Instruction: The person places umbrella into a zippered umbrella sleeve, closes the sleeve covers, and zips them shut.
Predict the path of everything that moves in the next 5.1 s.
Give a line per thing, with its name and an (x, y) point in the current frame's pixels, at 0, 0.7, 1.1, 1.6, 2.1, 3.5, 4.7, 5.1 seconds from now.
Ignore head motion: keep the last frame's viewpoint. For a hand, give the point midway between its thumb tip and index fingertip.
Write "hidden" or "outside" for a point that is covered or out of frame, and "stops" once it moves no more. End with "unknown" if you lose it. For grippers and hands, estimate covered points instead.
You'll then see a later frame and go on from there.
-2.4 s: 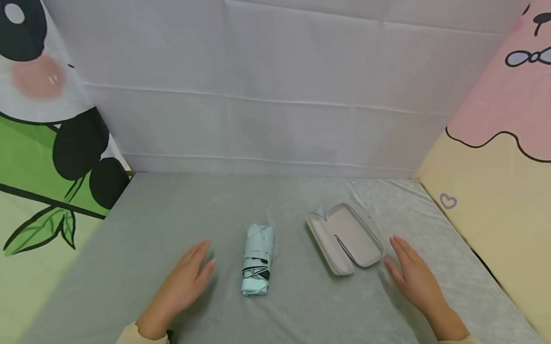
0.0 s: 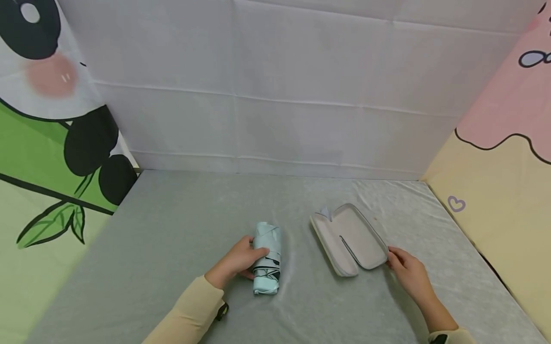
light blue folded umbrella: (267, 258) (283, 251) (306, 243) (322, 236) (332, 235) (331, 243) stops
left hand: (255, 246) (270, 239) (292, 230) (308, 225) (318, 225) (313, 231) (308, 235) (306, 234)

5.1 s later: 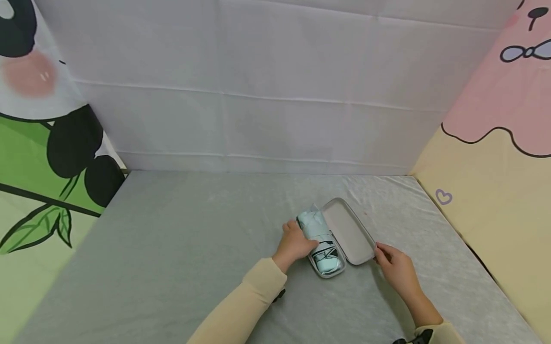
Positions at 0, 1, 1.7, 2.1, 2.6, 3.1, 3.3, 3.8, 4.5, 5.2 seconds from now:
right hand: (365, 246) (364, 244) (363, 243) (360, 244) (360, 244) (358, 243) (358, 243) (355, 243) (351, 245) (347, 247)

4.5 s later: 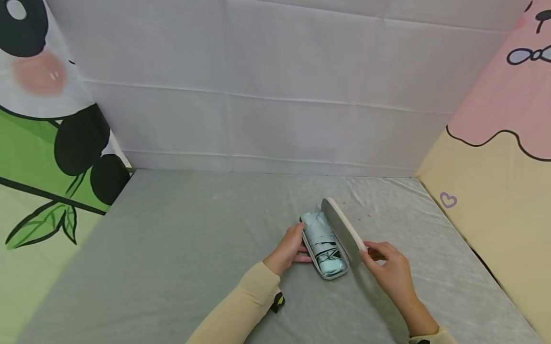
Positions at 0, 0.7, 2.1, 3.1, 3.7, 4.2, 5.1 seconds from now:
right hand: (354, 247) (350, 248) (341, 253) (336, 256) (332, 257) stops

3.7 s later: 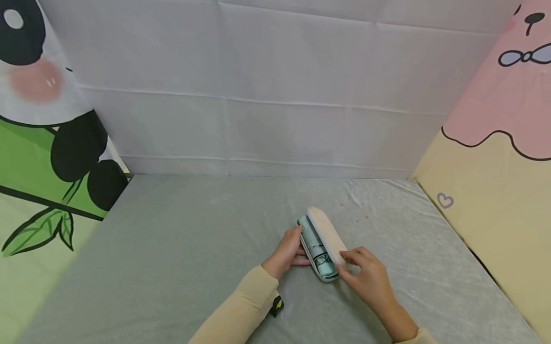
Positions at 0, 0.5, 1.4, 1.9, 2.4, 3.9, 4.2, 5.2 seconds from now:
left hand: (292, 228) (293, 228) (293, 228) (293, 228) (292, 228) (301, 239) (302, 239) (308, 238)
right hand: (330, 259) (328, 262) (326, 260) (324, 262) (321, 263) (318, 262) unknown

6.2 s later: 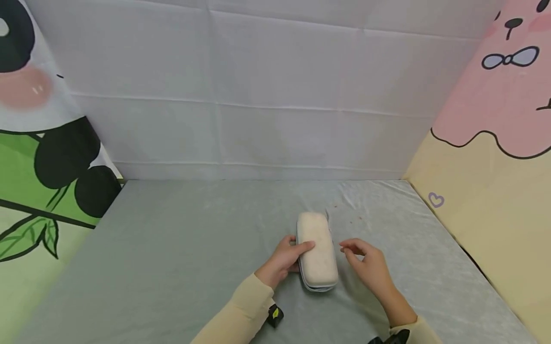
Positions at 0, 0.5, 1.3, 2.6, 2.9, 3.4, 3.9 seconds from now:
cream zippered umbrella case: (317, 251) (314, 251) (311, 252) (308, 253) (308, 252) (306, 252) (305, 249)
right hand: (333, 247) (324, 244) (322, 246) (319, 252) (319, 253) stops

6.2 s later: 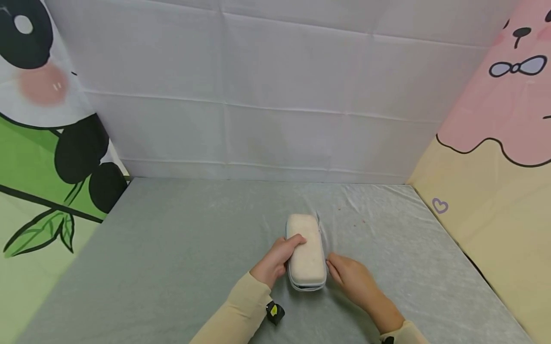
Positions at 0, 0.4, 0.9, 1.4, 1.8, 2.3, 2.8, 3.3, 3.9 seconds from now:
right hand: (320, 266) (320, 267) (320, 269) (320, 270) (320, 272) (321, 271) (323, 271) (326, 272) (325, 276)

